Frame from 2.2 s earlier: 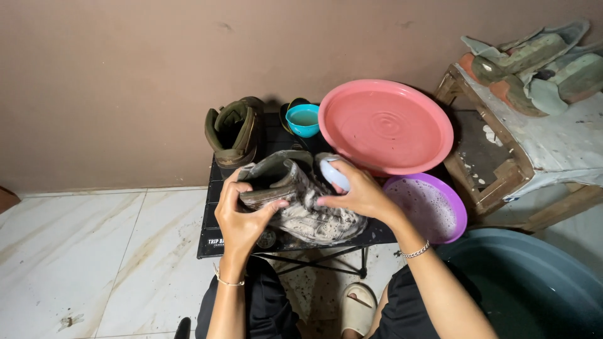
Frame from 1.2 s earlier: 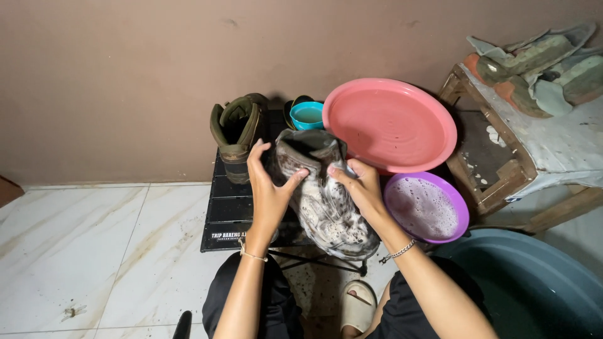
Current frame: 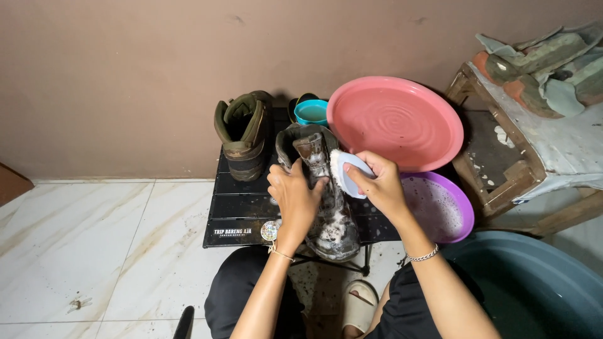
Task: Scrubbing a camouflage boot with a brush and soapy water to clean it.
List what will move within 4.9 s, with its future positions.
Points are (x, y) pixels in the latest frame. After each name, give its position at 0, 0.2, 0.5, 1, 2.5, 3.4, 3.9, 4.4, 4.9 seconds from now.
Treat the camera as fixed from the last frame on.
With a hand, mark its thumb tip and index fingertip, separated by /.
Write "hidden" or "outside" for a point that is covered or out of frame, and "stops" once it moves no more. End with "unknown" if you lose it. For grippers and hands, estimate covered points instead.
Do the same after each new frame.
pale blue scrub brush: (351, 173) (350, 172) (356, 171) (341, 173) (338, 175) (352, 165) (349, 169) (422, 196) (366, 173)
left hand: (325, 182)/(298, 161) (324, 175)/(312, 163) (325, 178)/(315, 173) (318, 174)/(317, 163) (322, 189)/(310, 175) (313, 184)/(312, 178) (311, 184)/(310, 178) (318, 194)/(304, 185) (321, 187)/(309, 184)
right hand: (345, 167)/(346, 169) (345, 166)/(346, 168) (352, 163)/(352, 166) (331, 169)/(336, 176) (328, 177)/(334, 181) (346, 154)/(351, 166) (338, 158)/(345, 168) (404, 192)/(421, 193) (350, 172)/(354, 166)

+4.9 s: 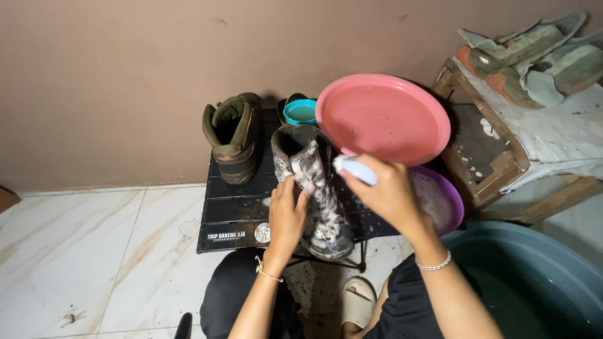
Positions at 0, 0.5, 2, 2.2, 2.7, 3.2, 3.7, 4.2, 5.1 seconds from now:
pale blue scrub brush: (355, 170) (324, 186) (331, 191) (330, 180) (328, 181) (334, 187) (360, 175) (358, 173) (339, 176)
left hand: (312, 186)/(300, 183) (301, 184)/(301, 190) (315, 188)/(298, 168) (311, 192)/(305, 180) (308, 193)/(304, 182) (322, 203)/(319, 199) (338, 190)/(321, 167) (325, 174)/(317, 178) (300, 177)/(295, 180)
right hand: (340, 170)/(343, 164) (315, 191)/(323, 192) (329, 197)/(329, 192) (329, 184)/(333, 182) (323, 188)/(324, 183) (327, 196)/(329, 191) (346, 169)/(350, 167) (349, 170)/(354, 167) (328, 178)/(332, 174)

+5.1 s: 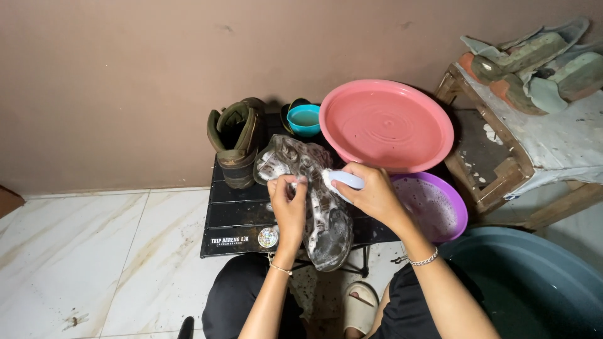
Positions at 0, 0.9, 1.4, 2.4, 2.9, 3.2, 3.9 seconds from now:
pale blue scrub brush: (343, 182) (348, 186) (414, 199) (316, 212) (336, 189) (329, 198) (348, 191)
left hand: (303, 182)/(299, 185) (300, 176)/(294, 189) (283, 179)/(285, 190) (307, 182)/(306, 179) (307, 175)/(304, 174) (304, 172)/(302, 173) (313, 211)/(303, 173)
right hand: (332, 183)/(335, 179) (343, 188)/(342, 183) (400, 197)/(413, 193) (309, 217)/(307, 211) (332, 191)/(340, 192) (321, 207)/(321, 200) (339, 209)/(342, 213)

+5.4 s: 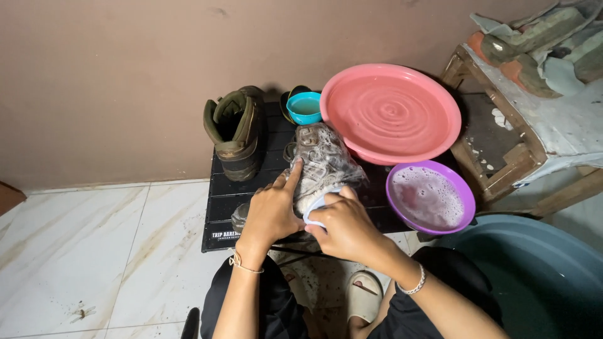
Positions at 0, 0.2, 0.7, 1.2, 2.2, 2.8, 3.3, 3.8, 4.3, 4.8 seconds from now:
soapy camouflage boot: (309, 181) (309, 182) (308, 182) (310, 181) (305, 182) (304, 185) (295, 188) stops
pale blue scrub brush: (319, 205) (351, 183) (378, 165) (415, 176) (357, 166) (360, 166) (333, 180) (332, 180) (339, 169) (342, 154)
left hand: (303, 227)/(297, 161) (302, 225)/(297, 163) (302, 224)/(298, 161) (301, 226)/(295, 162) (304, 185)/(287, 156) (298, 171)/(293, 172) (301, 178)/(295, 178) (305, 174)/(300, 166) (308, 171)/(300, 167) (312, 173)/(306, 165)
right hand: (311, 228)/(315, 230) (342, 195)/(349, 196) (360, 183)/(366, 182) (407, 184)/(411, 177) (346, 175)/(349, 175) (355, 166)/(353, 158) (326, 186)/(328, 177) (322, 182)/(327, 175) (327, 168)/(331, 163) (330, 149)/(335, 146)

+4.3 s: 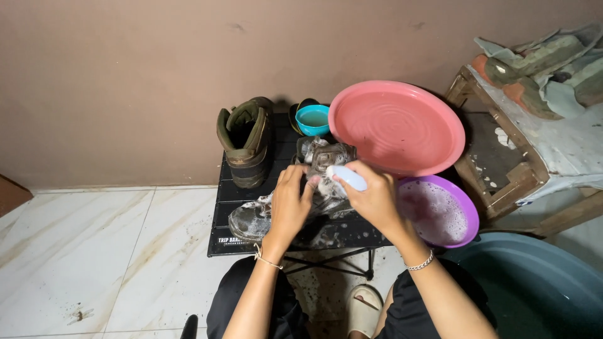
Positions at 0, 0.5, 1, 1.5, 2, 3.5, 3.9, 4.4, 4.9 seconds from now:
pale blue scrub brush: (347, 178) (351, 164) (349, 172) (341, 171) (361, 184) (366, 178) (371, 190) (379, 206) (373, 213)
left hand: (316, 180)/(309, 175) (320, 182)/(314, 173) (315, 177)/(312, 168) (317, 179)/(313, 170) (313, 173)/(309, 164) (313, 166)/(307, 161) (302, 220)/(296, 159) (289, 219)/(280, 168) (289, 231)/(285, 197)
right hand: (336, 177)/(340, 172) (340, 159)/(344, 156) (337, 166)/(341, 164) (328, 163)/(333, 162) (345, 171)/(350, 173) (347, 169)/(355, 175) (354, 172)/(364, 174) (371, 186)/(380, 194) (367, 189)/(372, 181)

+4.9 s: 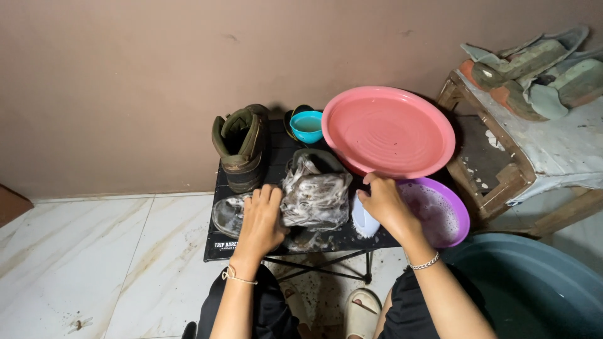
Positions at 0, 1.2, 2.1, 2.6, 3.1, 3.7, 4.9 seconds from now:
soapy camouflage boot: (292, 200) (339, 314) (323, 271) (299, 216) (281, 187) (277, 190) (277, 190)
pale blue scrub brush: (364, 215) hidden (355, 233) (355, 233) (355, 233) (355, 233) hidden
small turquoise bowl: (307, 126) (332, 232) (321, 191) (342, 169) (353, 206) (336, 218) (332, 211)
left hand: (284, 234)/(280, 201) (335, 316)/(316, 307) (316, 270)/(310, 255) (309, 235)/(303, 215) (291, 193)/(283, 182) (311, 225)/(306, 235) (298, 206)/(300, 212)
right hand: (360, 193)/(365, 185) (336, 245)/(339, 235) (338, 212)/(340, 210) (360, 194)/(361, 194) (372, 233)/(372, 234) (357, 236)/(355, 242) (353, 215)/(351, 191)

